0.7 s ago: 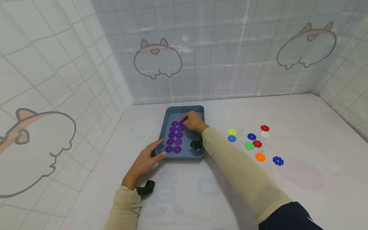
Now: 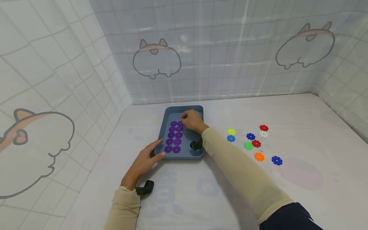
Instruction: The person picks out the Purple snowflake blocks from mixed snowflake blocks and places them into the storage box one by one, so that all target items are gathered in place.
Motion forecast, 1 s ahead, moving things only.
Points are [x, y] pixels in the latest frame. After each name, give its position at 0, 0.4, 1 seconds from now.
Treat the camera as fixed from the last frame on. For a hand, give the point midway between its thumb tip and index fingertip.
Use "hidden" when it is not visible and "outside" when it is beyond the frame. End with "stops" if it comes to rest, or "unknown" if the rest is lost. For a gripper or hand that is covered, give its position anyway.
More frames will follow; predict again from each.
right hand: [177, 119] [182, 115] [207, 114]

